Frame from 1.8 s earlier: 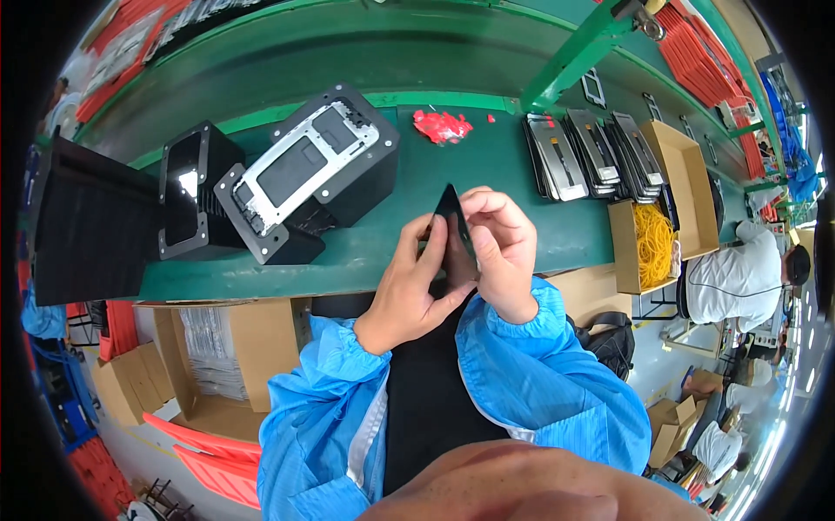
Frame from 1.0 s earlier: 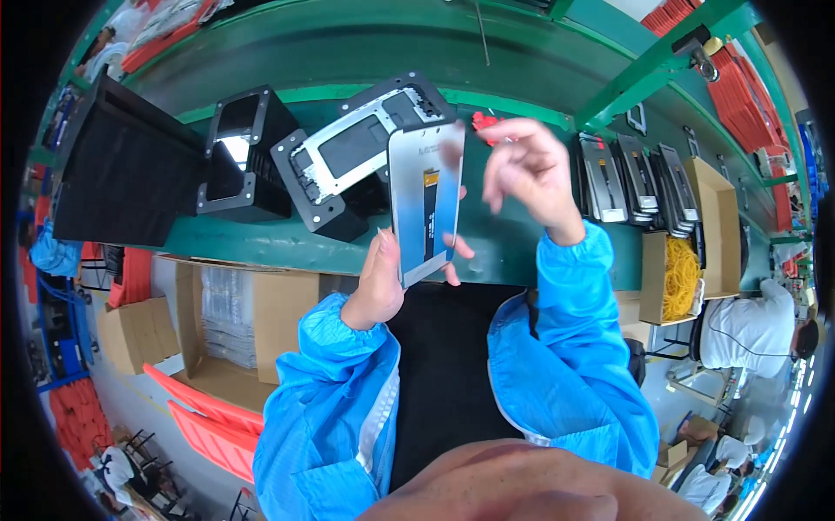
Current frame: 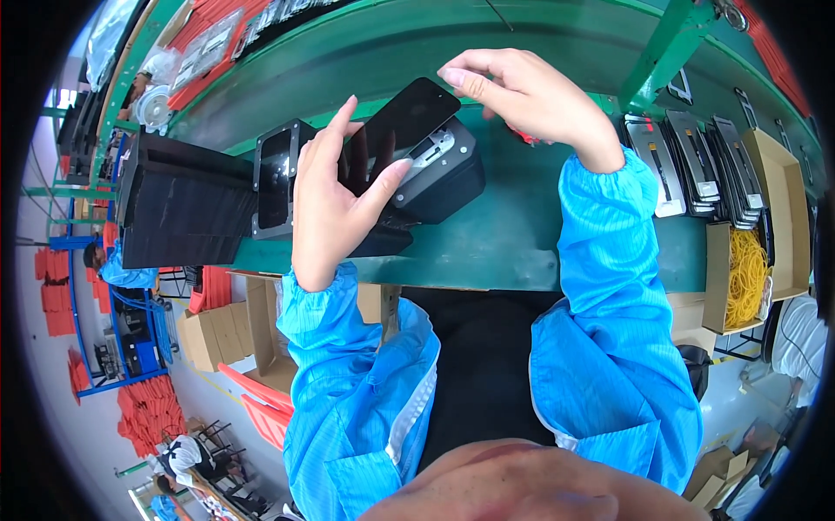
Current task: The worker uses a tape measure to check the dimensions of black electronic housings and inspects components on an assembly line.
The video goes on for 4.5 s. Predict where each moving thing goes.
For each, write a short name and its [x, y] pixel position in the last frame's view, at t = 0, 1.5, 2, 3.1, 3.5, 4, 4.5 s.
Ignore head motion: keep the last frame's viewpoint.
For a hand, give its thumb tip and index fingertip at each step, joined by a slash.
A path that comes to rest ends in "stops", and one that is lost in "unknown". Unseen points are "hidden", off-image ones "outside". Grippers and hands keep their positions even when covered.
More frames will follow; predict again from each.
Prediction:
phone screen panel: [395, 133] [364, 177] [364, 177] [364, 177] [364, 177] [307, 161] [275, 178]
black plastic fixture tray: [420, 163] [420, 163] [420, 163] [420, 163] [401, 167] [328, 156] [278, 179]
silver phone mid-frame: [680, 86] [680, 86] [680, 86] [680, 86] [680, 86] [680, 86] [592, 59]
thin metal tool on yellow elastic cord: [500, 16] [500, 16] [390, 172] [436, 269] [459, 240] [442, 184] [505, 14]
left hand: [401, 167]/[354, 102] [344, 218]/[331, 170] [352, 218]/[339, 171] [376, 253]/[340, 172] [380, 250]/[339, 172] [342, 217]/[296, 169] [301, 208]/[255, 202]
right hand: [445, 82]/[448, 79] [447, 98]/[455, 79] [356, 141]/[368, 183] [434, 314]/[442, 289] [452, 280]/[458, 255] [394, 220]/[418, 204] [499, 35]/[465, 43]

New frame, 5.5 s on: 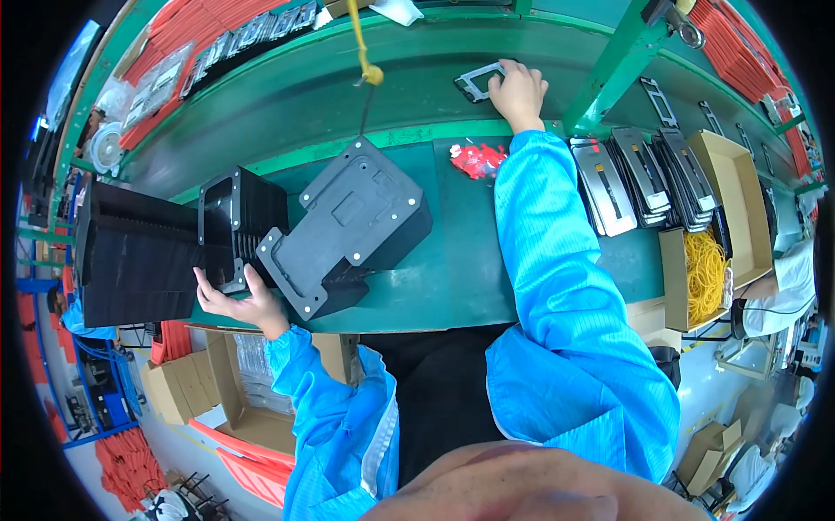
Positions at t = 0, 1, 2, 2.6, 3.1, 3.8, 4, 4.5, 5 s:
phone screen panel: [605, 186] [605, 186] hidden [592, 204] [471, 318] [382, 288] [344, 274] [310, 222] [344, 208]
silver phone mid-frame: [483, 81] [334, 223] [333, 218] [333, 218] [333, 218] [333, 218] [333, 218] [333, 218] hidden
left hand: [244, 263]/[195, 269] [256, 278]/[199, 272] [358, 390]/[346, 339] [478, 339]/[481, 293] [487, 320]/[460, 249] [351, 291]/[420, 245] [308, 292]/[378, 244] [318, 252]/[262, 200] [353, 232]/[293, 167]
right hand: [497, 77]/[504, 63] [356, 208]/[374, 198] [565, 141]/[576, 119] [591, 218]/[599, 197] [484, 289]/[472, 270] [461, 217]/[444, 175] [432, 331]/[381, 311] [394, 129]/[379, 117] [385, 163]/[381, 140]

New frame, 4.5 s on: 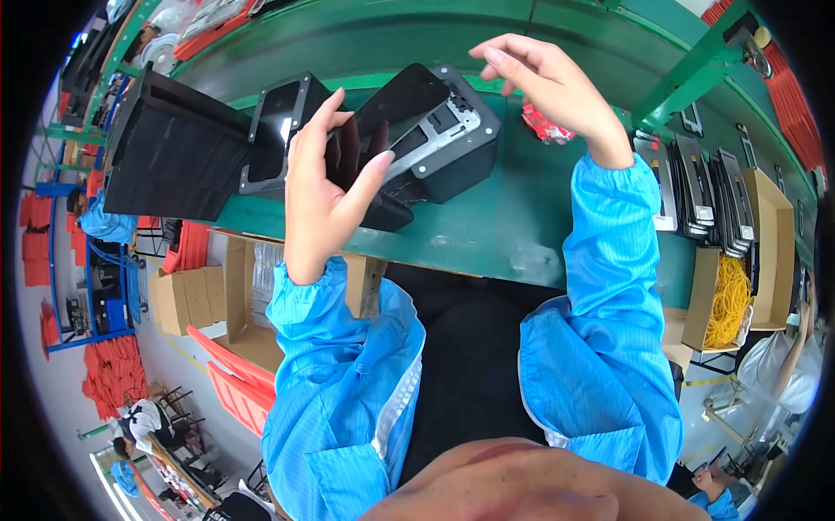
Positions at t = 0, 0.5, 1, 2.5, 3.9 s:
phone screen panel: [385, 124] [420, 121] [412, 129] [398, 143] [271, 130]
black plastic fixture tray: [424, 146] [424, 146] [424, 146] [424, 146] [276, 132]
thin metal tool on yellow elastic cord: hidden hidden hidden [449, 98] [545, 25]
left hand: [380, 161]/[336, 98] [421, 150]/[378, 72] [402, 165]/[367, 87] [353, 191]/[367, 158] [297, 165]/[255, 153]
right hand: [487, 63]/[469, 53] [467, 94]/[462, 77] [461, 113]/[458, 93] [485, 71]/[439, 87] [525, 46]/[507, 41]

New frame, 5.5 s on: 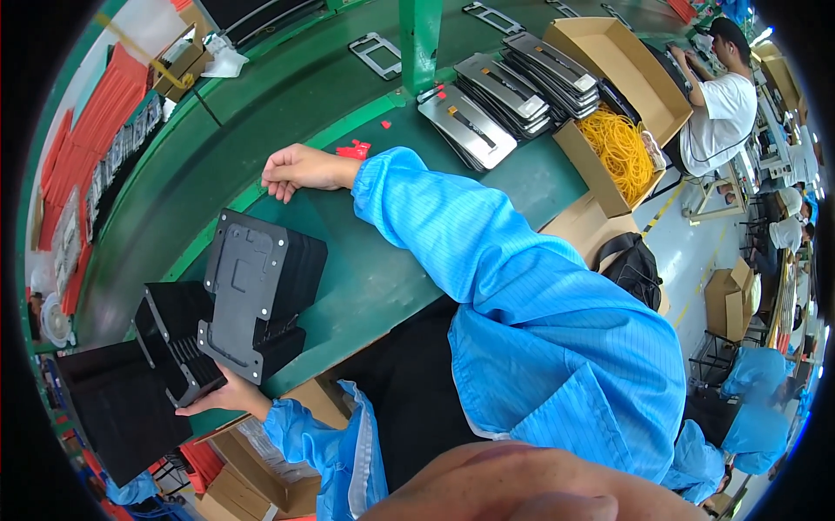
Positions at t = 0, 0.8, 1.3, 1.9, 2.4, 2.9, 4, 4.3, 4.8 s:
phone screen panel: [467, 128] [467, 128] [467, 128] [467, 128] [467, 128] [467, 128] [467, 128] [467, 128] [447, 139]
silver phone mid-frame: [377, 55] [377, 55] [377, 55] [377, 55] [377, 55] [377, 55] [230, 297] [233, 314] [245, 266]
bunch of phone screen panels: [552, 66] [552, 66] [544, 63] [516, 54] [495, 75] [489, 79] stops

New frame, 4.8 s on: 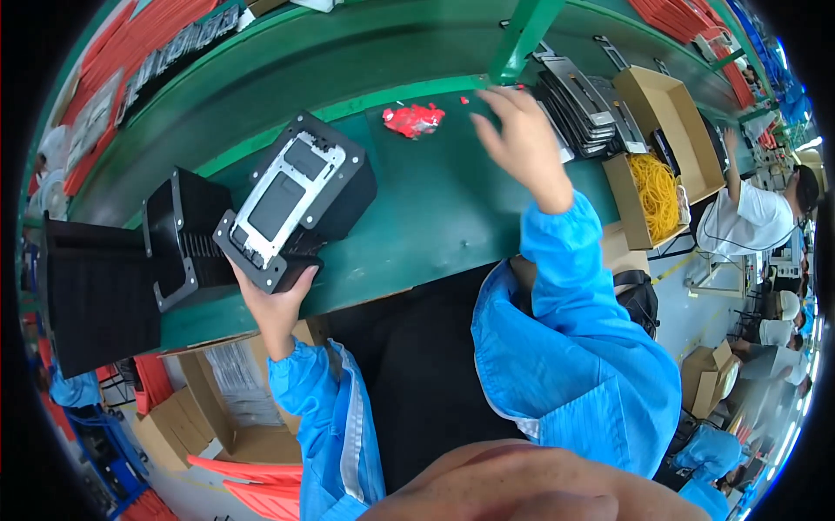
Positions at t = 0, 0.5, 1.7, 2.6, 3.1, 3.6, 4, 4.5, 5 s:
phone screen panel: [526, 130] [507, 133] [345, 225] [304, 151] [312, 166] [305, 176] stops
black plastic fixture tray: [290, 199] [290, 199] [290, 199] [290, 199] [290, 199] [290, 199] [309, 180] [308, 178] [167, 235]
thin metal tool on yellow elastic cord: [332, 31] [332, 31] [332, 31] [332, 31] [332, 31] [332, 31] [332, 31] [332, 31] [304, 161]
left hand: [314, 265]/[236, 230] [360, 303]/[295, 266] [304, 260]/[368, 209] [312, 183]/[254, 126] [316, 197]/[246, 127] [296, 199]/[242, 141] [274, 230]/[250, 187] [280, 225]/[266, 187] [271, 225]/[276, 195]
right hand: [479, 123]/[481, 100] [519, 176]/[520, 153] [407, 155]/[391, 135] [381, 98]/[358, 80] [360, 138]/[345, 95] [366, 143]/[343, 100] [373, 141]/[339, 107] [395, 48]/[378, 22] [301, 134]/[309, 169]

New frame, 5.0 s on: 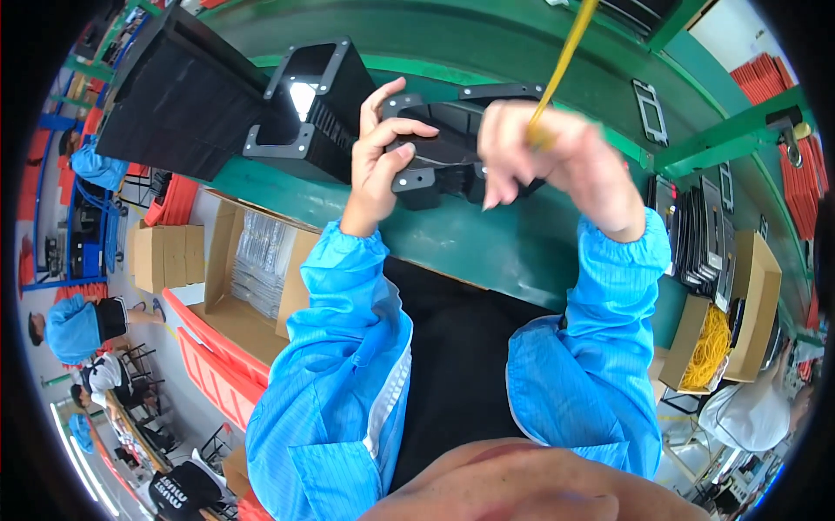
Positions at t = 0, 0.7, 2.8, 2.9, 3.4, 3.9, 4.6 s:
silver phone mid-frame: [650, 111] [650, 111] [580, 83] [578, 93] [478, 128] [468, 142] [466, 139]
thin metal tool on yellow elastic cord: [532, 138] [463, 225] hidden [597, 83] stops
left hand: [413, 156]/[433, 133] [433, 199]/[434, 124] [426, 181]/[396, 103] [428, 181]/[398, 104] [421, 182]/[362, 98] [451, 210]/[421, 122] [410, 248]/[377, 212]
right hand: [544, 114]/[517, 144] [470, 266]/[481, 253] [595, 77]/[600, 76] [601, 88]/[608, 91] [514, 111]/[530, 108] [484, 147]/[497, 135] [650, 249]/[661, 233]

